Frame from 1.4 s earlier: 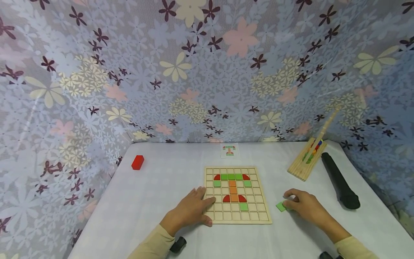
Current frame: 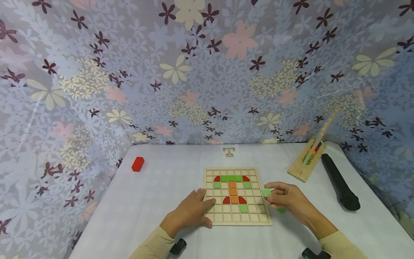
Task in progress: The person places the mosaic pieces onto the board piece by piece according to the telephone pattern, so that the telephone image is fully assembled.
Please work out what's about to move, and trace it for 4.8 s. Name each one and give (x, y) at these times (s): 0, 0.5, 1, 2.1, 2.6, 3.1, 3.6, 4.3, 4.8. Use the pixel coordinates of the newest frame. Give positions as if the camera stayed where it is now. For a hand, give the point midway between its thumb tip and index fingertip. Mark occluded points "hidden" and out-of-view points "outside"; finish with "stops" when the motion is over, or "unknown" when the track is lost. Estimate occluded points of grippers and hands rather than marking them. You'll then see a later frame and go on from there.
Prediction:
green square mosaic tile: (267, 192) (241, 197) (235, 207) stops
green square mosaic tile: (282, 210) (282, 210) (282, 210) (282, 210) (282, 210) (282, 210) (281, 209) (283, 192) (272, 173)
right hand: (270, 191) (246, 197) (238, 208) (282, 189) (287, 199) (284, 204) (284, 207) (284, 190) (275, 172)

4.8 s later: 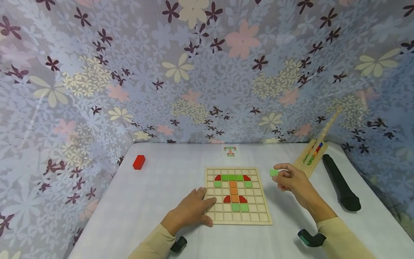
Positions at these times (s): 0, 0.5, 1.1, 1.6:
green square mosaic tile: (274, 173) (258, 170) (230, 187) (228, 205)
right hand: (277, 172) (262, 170) (235, 187) (233, 205)

